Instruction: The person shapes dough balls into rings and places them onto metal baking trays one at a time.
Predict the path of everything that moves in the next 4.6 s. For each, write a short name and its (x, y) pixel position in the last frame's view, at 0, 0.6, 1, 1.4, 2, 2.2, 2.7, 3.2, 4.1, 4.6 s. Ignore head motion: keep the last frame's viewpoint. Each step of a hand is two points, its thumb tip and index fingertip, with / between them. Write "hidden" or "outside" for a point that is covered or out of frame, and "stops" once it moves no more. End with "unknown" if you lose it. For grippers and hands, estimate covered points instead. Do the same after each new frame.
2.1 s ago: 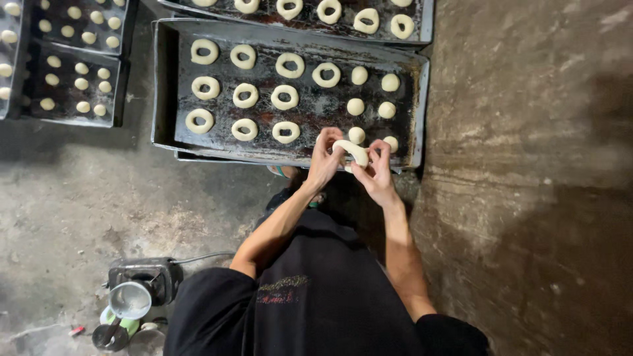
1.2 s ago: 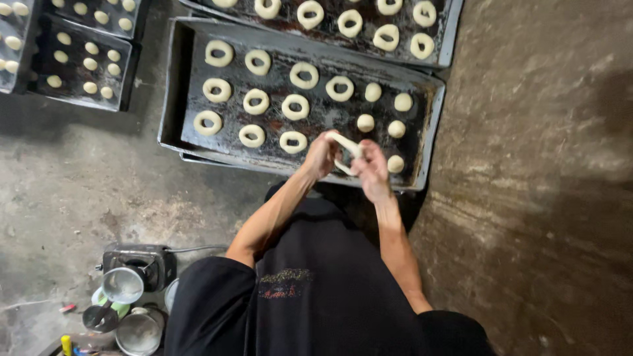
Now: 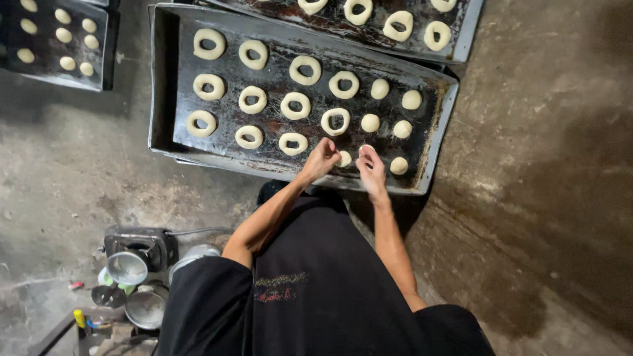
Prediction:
dough piece: (343, 158) (353, 158) (357, 208) (348, 202) (335, 194) (345, 194) (334, 203) (331, 161) (322, 159) (322, 159)
dough piece: (366, 150) (366, 150) (366, 150) (366, 150) (366, 150) (366, 150) (366, 150) (368, 164) (372, 196) (368, 220)
left hand: (340, 155)/(333, 149) (349, 149)/(350, 144) (358, 217)/(354, 181) (337, 209)/(336, 168) (331, 180)/(336, 162) (330, 187)/(335, 171) (329, 182)/(330, 182) (325, 169)/(318, 148) (364, 208)/(370, 191) (357, 215)/(364, 207)
right hand: (360, 158)/(363, 146) (377, 199)/(379, 187) (363, 212)/(363, 197) (354, 199)/(356, 189) (351, 201)/(359, 171) (358, 203)/(365, 173) (345, 210)/(344, 201) (352, 162)/(359, 143) (376, 206)/(383, 197) (378, 233)/(389, 207)

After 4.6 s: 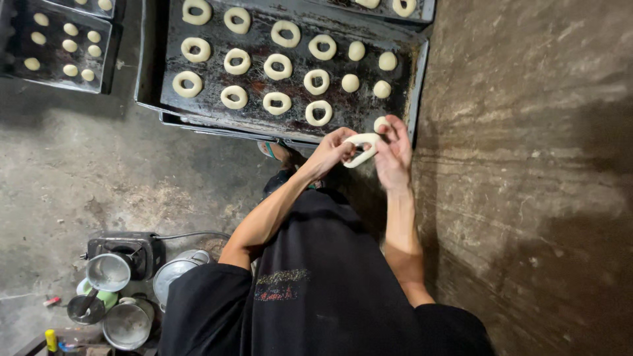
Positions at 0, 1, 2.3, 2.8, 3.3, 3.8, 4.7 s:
dough piece: (361, 149) (355, 131) (352, 118) stops
dough piece: (350, 83) (350, 83) (353, 121) (348, 137) (337, 122) (346, 107) (354, 83)
dough piece: (356, 50) (356, 50) (356, 50) (356, 50) (356, 50) (356, 50) (341, 64)
left hand: (349, 140)/(356, 133) (354, 136)/(346, 125) (347, 121)/(343, 109) (334, 136)/(336, 123) (328, 113)/(330, 109) (340, 96)/(338, 97) (336, 70)/(334, 55)
right hand: (371, 146)/(379, 121) (360, 131)/(365, 120) (357, 130)/(366, 116) (351, 146)/(365, 117) (342, 127)/(342, 113) (358, 95)/(358, 92) (342, 73)/(344, 64)

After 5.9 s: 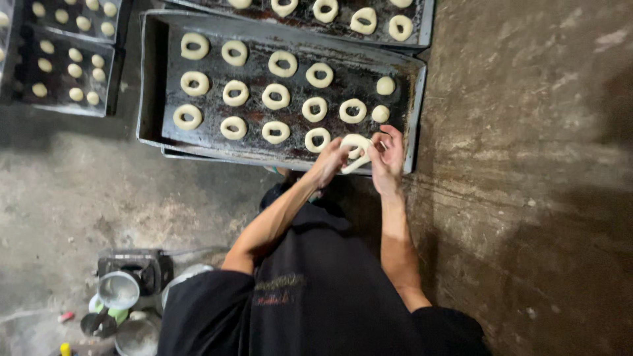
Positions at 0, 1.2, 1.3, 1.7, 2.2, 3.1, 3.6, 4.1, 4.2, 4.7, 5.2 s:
dough piece: (356, 153) (358, 78) stops
dough piece: (386, 86) (386, 86) (388, 82) (372, 99) (368, 121) (368, 163) (366, 138) (385, 86) stops
dough piece: (380, 114) (380, 114) (380, 114) (380, 114) (380, 114) (380, 114) (380, 114) (380, 114) (383, 103) (390, 128) (373, 158)
left hand: (350, 142)/(352, 140) (356, 84)/(353, 63) (351, 93)/(351, 78) (371, 90)/(369, 74) (364, 116)/(368, 103) (362, 153)/(366, 152) (370, 117)/(369, 114) (385, 87)/(382, 67) (386, 98)/(384, 82) (391, 125)/(389, 114) (368, 159)/(367, 146)
right hand: (362, 153)/(372, 132) (388, 73)/(392, 55) (390, 79)/(396, 65) (376, 95)/(375, 86) (377, 122)/(386, 111) (382, 163)/(381, 155) (382, 137)/(381, 131) (395, 95)/(409, 81) (390, 109)/(399, 97) (395, 125)/(399, 116) (380, 174)/(393, 160)

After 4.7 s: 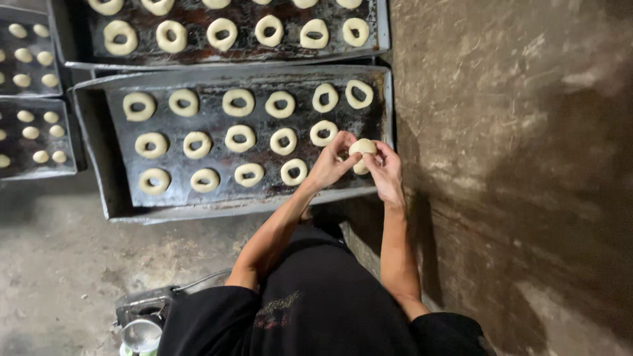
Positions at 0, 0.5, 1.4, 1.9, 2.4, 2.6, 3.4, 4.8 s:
dough piece: (362, 148) (350, 186) (338, 178) (346, 197) (357, 151) (360, 130) (347, 124) (347, 124)
dough piece: (361, 167) (361, 167) (361, 167) (361, 167) (361, 167) (361, 167) (366, 194) (340, 184)
left hand: (359, 155)/(355, 144) (344, 194)/(340, 181) (329, 169)/(339, 171) (332, 184)/(338, 192) (358, 145)/(353, 140) (355, 137)/(350, 120) (365, 204)/(363, 193) (337, 178)/(336, 167)
right hand: (364, 152)/(366, 141) (357, 210)/(367, 192) (349, 207)/(363, 176) (352, 205)/(355, 181) (362, 153)/(365, 145) (361, 145)/(376, 132) (369, 199)/(371, 188) (360, 207)/(361, 186)

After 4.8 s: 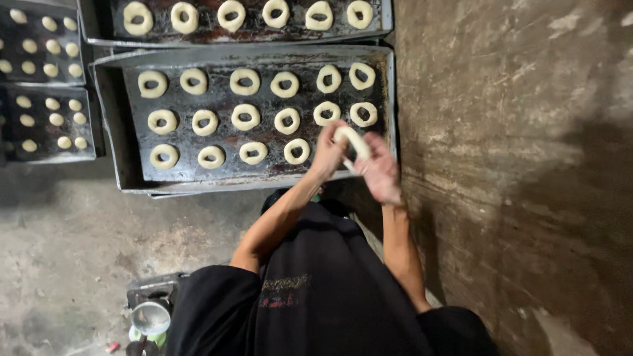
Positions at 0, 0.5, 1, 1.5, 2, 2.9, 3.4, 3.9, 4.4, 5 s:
dough piece: (341, 143) (341, 143) (341, 143) (347, 143) (335, 156) (323, 118) (323, 118) hidden hidden hidden
dough piece: (353, 146) (358, 170) (366, 144) (362, 131) stops
left hand: (350, 141)/(351, 130) (347, 161)/(353, 157) (366, 146)/(362, 138) (348, 140)/(340, 132) (332, 147)/(331, 144) (262, 158)/(259, 150) (170, 202)/(169, 194) (29, 286)/(28, 282) outside (11, 282)/(25, 278)
right hand: (372, 166)/(375, 146) (362, 173)/(362, 161) (369, 144)/(376, 138) (367, 150)/(369, 136) (347, 150)/(346, 144) (343, 170)/(341, 160) (197, 271)/(169, 267) outside outside outside

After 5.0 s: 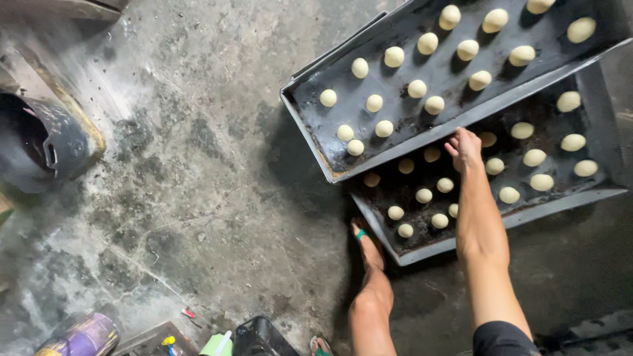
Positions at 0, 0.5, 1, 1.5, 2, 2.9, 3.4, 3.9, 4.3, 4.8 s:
metal baking tray: (455, 74) (441, 89) (404, 195) (380, 344) outside outside stops
dough piece: (328, 98) (328, 98) (328, 98) (328, 98) (328, 98) outside outside outside outside outside
left hand: (301, 327)/(302, 322) (297, 306)/(301, 303) (308, 292)/(314, 288) (296, 354)/(305, 350) outside outside outside outside outside outside
right hand: (455, 126)/(454, 125) (439, 143)/(439, 139) (401, 225)/(398, 228) outside outside outside outside outside outside outside

